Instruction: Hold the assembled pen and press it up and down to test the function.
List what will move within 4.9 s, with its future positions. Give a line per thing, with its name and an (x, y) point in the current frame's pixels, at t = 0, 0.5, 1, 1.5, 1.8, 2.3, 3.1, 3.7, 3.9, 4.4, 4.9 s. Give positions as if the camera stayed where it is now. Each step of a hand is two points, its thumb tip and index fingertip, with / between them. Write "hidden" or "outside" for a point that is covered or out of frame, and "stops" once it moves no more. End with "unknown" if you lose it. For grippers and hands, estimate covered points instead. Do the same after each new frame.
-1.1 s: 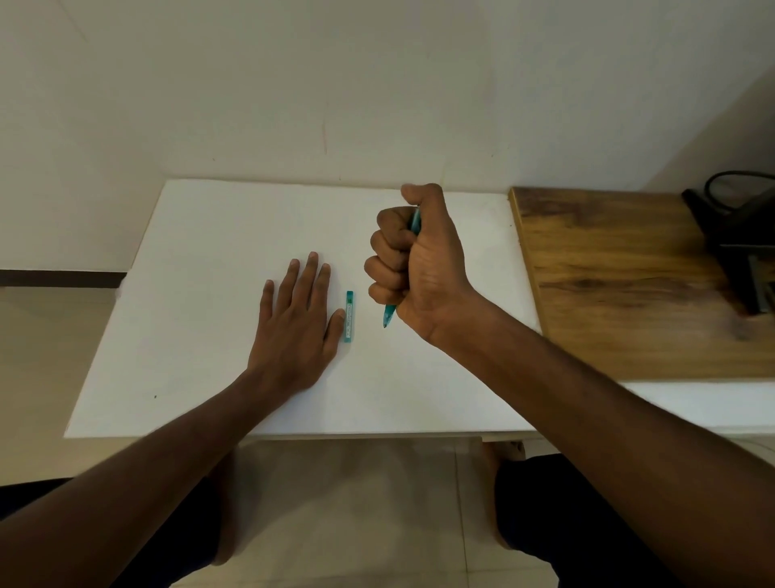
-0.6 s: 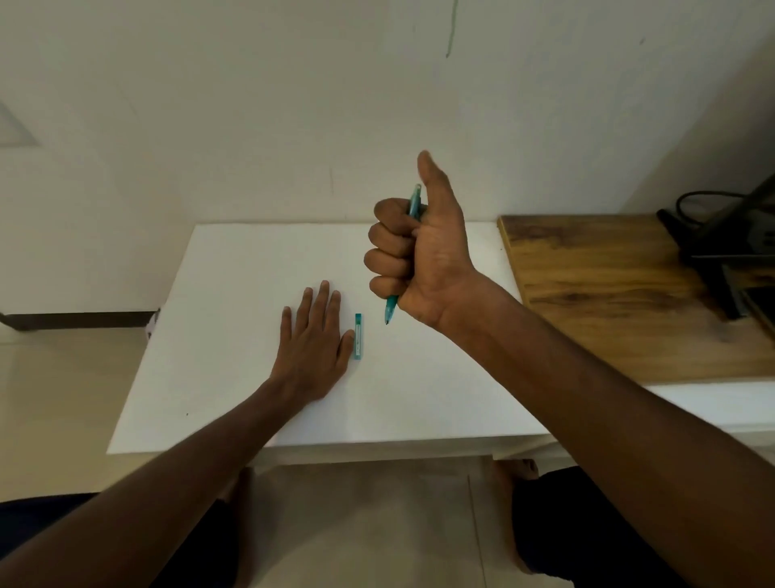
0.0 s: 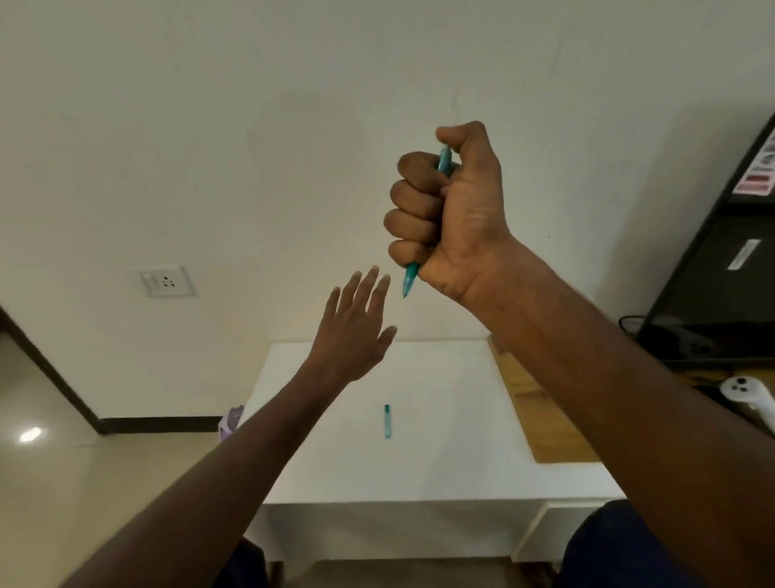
teal mechanical pencil: (427, 221) outside hidden hidden hidden hidden outside (486, 159) (462, 232) (452, 299) (451, 312)
left hand: (394, 324)/(381, 274) outside/(480, 35) unknown
right hand: (436, 135)/(452, 189) outside unknown

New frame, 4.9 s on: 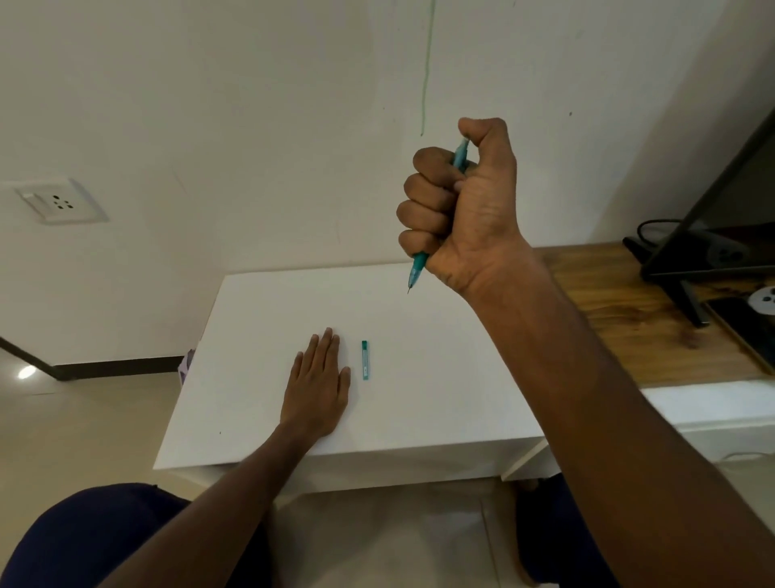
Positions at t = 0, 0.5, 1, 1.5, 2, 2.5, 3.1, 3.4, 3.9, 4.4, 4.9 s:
teal mechanical pencil: (438, 215) (446, 189) outside hidden hidden hidden hidden hidden hidden hidden (422, 189)
left hand: (342, 368)/(330, 335) (358, 288)/(392, 292) (196, 22)/outside unknown
right hand: (454, 131)/(464, 188) (470, 108)/(474, 164) unknown

